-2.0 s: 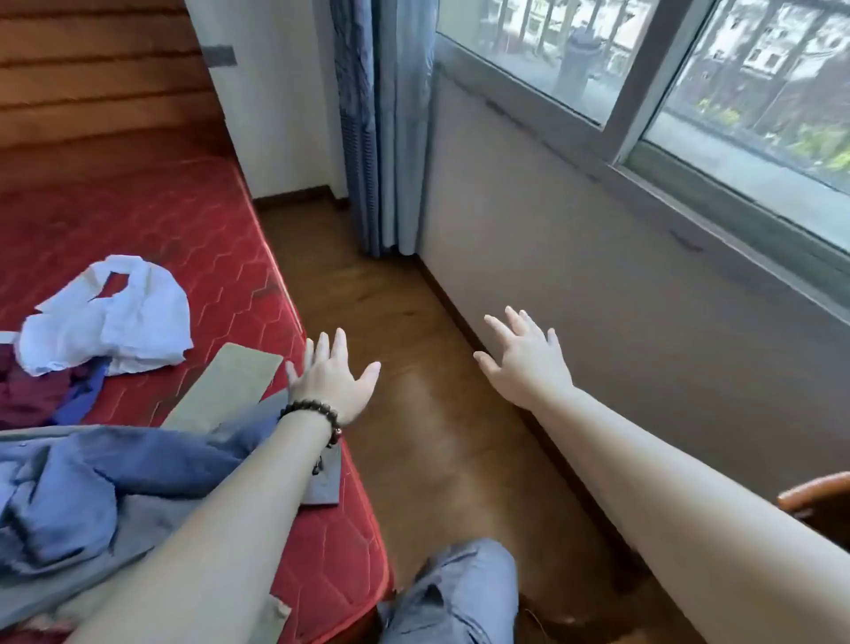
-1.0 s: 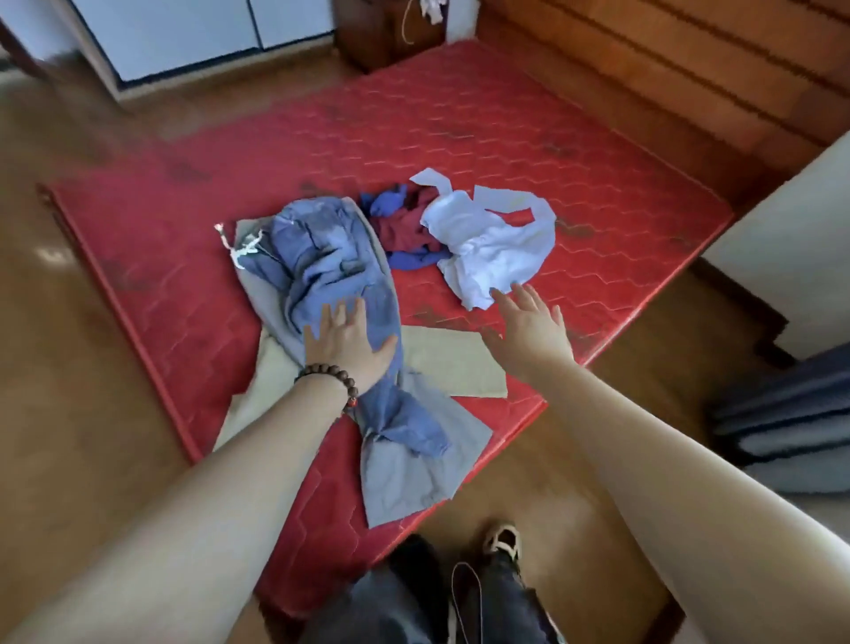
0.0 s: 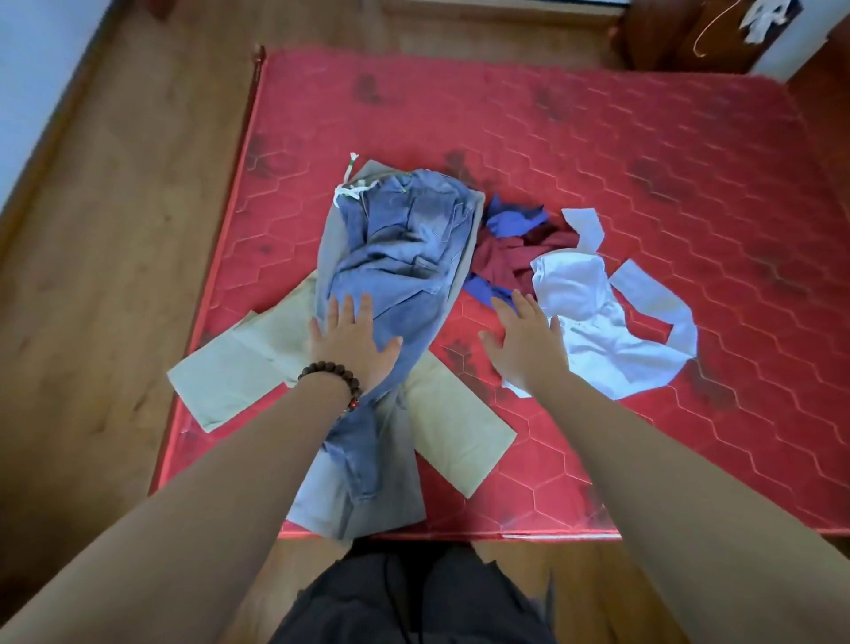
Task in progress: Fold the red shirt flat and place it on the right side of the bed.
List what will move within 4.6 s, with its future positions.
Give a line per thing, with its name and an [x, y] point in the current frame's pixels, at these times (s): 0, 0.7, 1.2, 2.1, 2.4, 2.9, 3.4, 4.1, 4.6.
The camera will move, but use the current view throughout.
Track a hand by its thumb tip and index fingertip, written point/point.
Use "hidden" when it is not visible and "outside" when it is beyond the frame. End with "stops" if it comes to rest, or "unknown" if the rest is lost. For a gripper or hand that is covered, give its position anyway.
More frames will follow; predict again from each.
dark red shirt: [509, 258] [509, 258] [509, 258] [547, 198] [567, 172] [639, 177] [795, 335] outside outside
left hand: [396, 334]/[361, 289] [461, 318]/[438, 280] [486, 302]/[470, 270] [570, 133]/[561, 88] [608, 45]/[602, 52] [720, 67]/[675, 89] outside unknown
right hand: [484, 328]/[497, 296] [528, 331]/[540, 305] [509, 289]/[518, 268] [581, 66]/[574, 82] [660, 80]/[671, 68] outside outside unknown

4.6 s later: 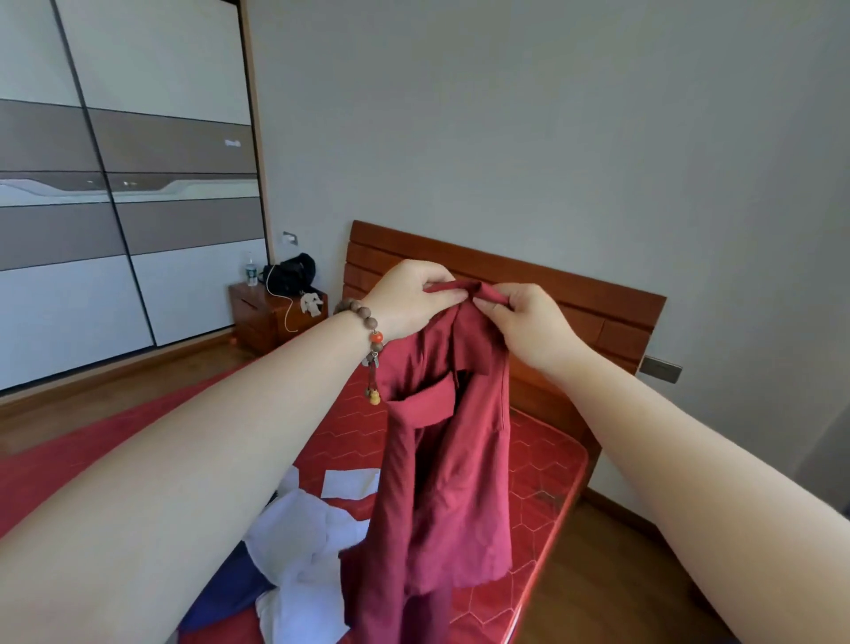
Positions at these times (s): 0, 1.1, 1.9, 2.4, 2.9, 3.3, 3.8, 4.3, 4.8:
dark red shirt: [442, 471] [516, 455] [572, 490] [562, 453] [572, 452] [581, 445] [550, 437] [540, 444] [531, 440]
left hand: [467, 291]/[464, 302] [487, 297]/[500, 303] [619, 300]/[594, 333] [622, 326]/[632, 321] [584, 361]/[563, 360] [549, 385]/[535, 369] [514, 334]/[494, 346] [507, 370]/[487, 375] [510, 383]/[472, 390]
right hand: [475, 297]/[475, 323] [642, 279]/[624, 294] [619, 302]/[626, 319] [625, 327]/[623, 314] [609, 291]/[606, 286] [617, 288]/[605, 272] [651, 298]/[628, 294] [609, 296]/[582, 300] [615, 285]/[612, 283]

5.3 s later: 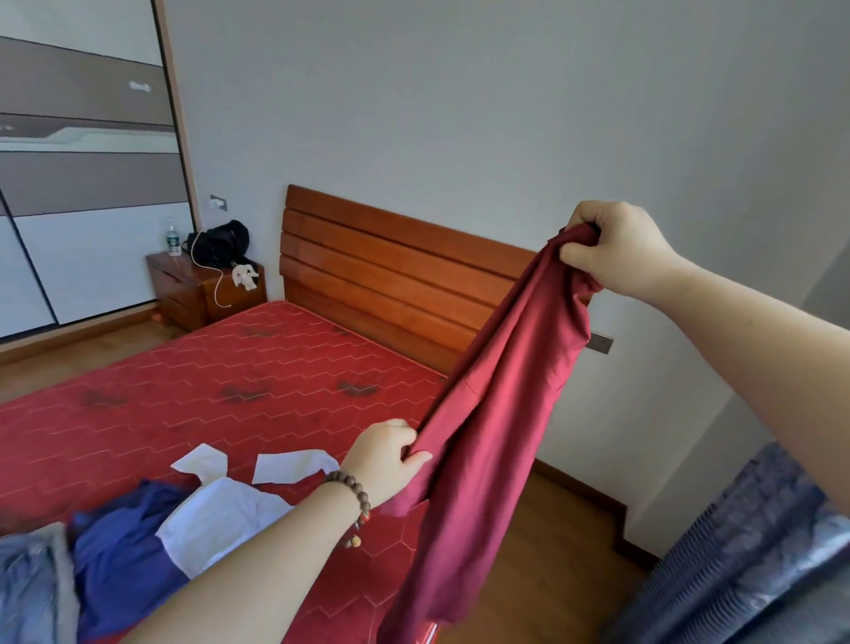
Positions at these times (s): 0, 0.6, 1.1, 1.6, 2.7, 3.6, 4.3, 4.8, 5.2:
dark red shirt: [489, 425] [509, 424] [505, 435] [450, 447] [404, 472] stops
left hand: [428, 450]/[397, 460] [372, 373]/[362, 367] [375, 402]/[368, 413] [353, 403]/[348, 413] [344, 432]/[332, 435] [356, 412]/[345, 404] [376, 430]/[365, 423] [394, 473]/[382, 462] [414, 522]/[400, 506]
right hand: [569, 252]/[565, 247] [637, 291]/[636, 287] [615, 310]/[607, 300] [493, 323]/[489, 322] [396, 399]/[391, 390] [366, 402]/[359, 394] [383, 424]/[378, 414] [415, 461]/[414, 450] [427, 507]/[427, 489]

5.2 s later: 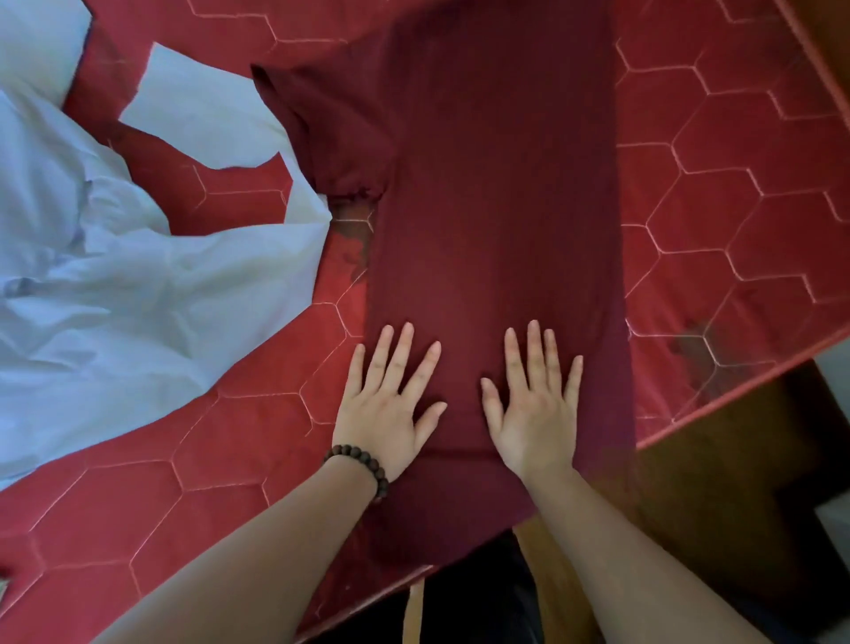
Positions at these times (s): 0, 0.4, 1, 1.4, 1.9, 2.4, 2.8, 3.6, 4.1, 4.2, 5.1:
dark red shirt: [491, 252] [491, 252] [491, 252] [491, 252] [491, 229] [512, 242] [504, 257] stops
left hand: [440, 399]/[430, 343] [423, 453]/[402, 382] [459, 244]/[431, 187] [456, 251]/[430, 190] [457, 254]/[430, 194] [455, 251]/[429, 207] [450, 240]/[440, 195] [442, 242]/[423, 199] [444, 250]/[419, 198] stops
right hand: [489, 377]/[516, 333] [546, 454]/[593, 419] [471, 253]/[502, 204] [417, 109]/[436, 52] [308, 100]/[299, 73] [507, 107]/[481, 110] [467, 136]/[505, 106] [423, 150]/[411, 122] [401, 86]/[399, 42] [408, 63]/[408, 18] [520, 21]/outside

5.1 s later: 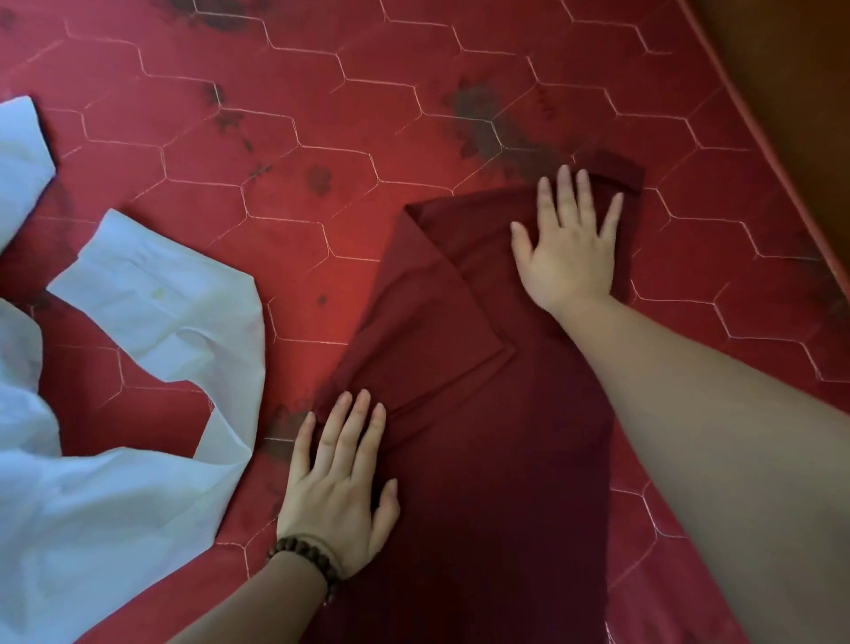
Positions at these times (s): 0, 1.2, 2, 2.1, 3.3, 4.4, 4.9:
dark red shirt: [485, 432] [485, 432] [485, 432] [485, 432] [462, 429] [462, 386] [484, 362]
left hand: [390, 477]/[373, 404] [311, 600]/[306, 522] outside outside [329, 570]/[321, 553] [375, 305]/[360, 298] [396, 207]/[392, 211]
right hand: [519, 226]/[551, 182] outside/[594, 628] outside outside [596, 590]/[599, 591] [583, 338]/[587, 333] [630, 243]/[631, 241]

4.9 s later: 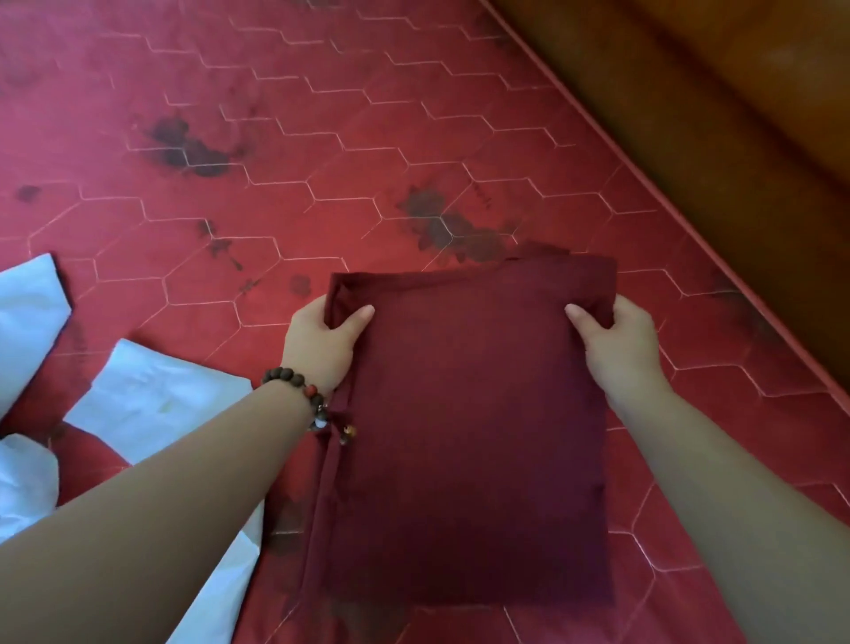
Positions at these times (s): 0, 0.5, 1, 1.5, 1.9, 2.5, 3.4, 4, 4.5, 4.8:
dark red shirt: [467, 425] [461, 404] [459, 406] [459, 406] [459, 406] [459, 406] [474, 563] [538, 467] [556, 303] [500, 432]
left hand: [368, 305]/[366, 310] [361, 291]/[356, 299] [439, 358]/[439, 319] [393, 390]/[368, 341] [428, 544]/[400, 457] [352, 633]/[401, 561] [560, 511]/[576, 433] [493, 375]/[489, 359] [476, 343]/[485, 304] [387, 530]/[406, 497]
right hand: [568, 305]/[567, 305] [548, 285]/[551, 295] [445, 346]/[446, 307] [528, 358]/[560, 322] [513, 528]/[522, 470] [653, 603]/[588, 529] [563, 531]/[596, 503] [645, 395]/[697, 407] [706, 397]/[731, 364] [594, 590]/[579, 545]

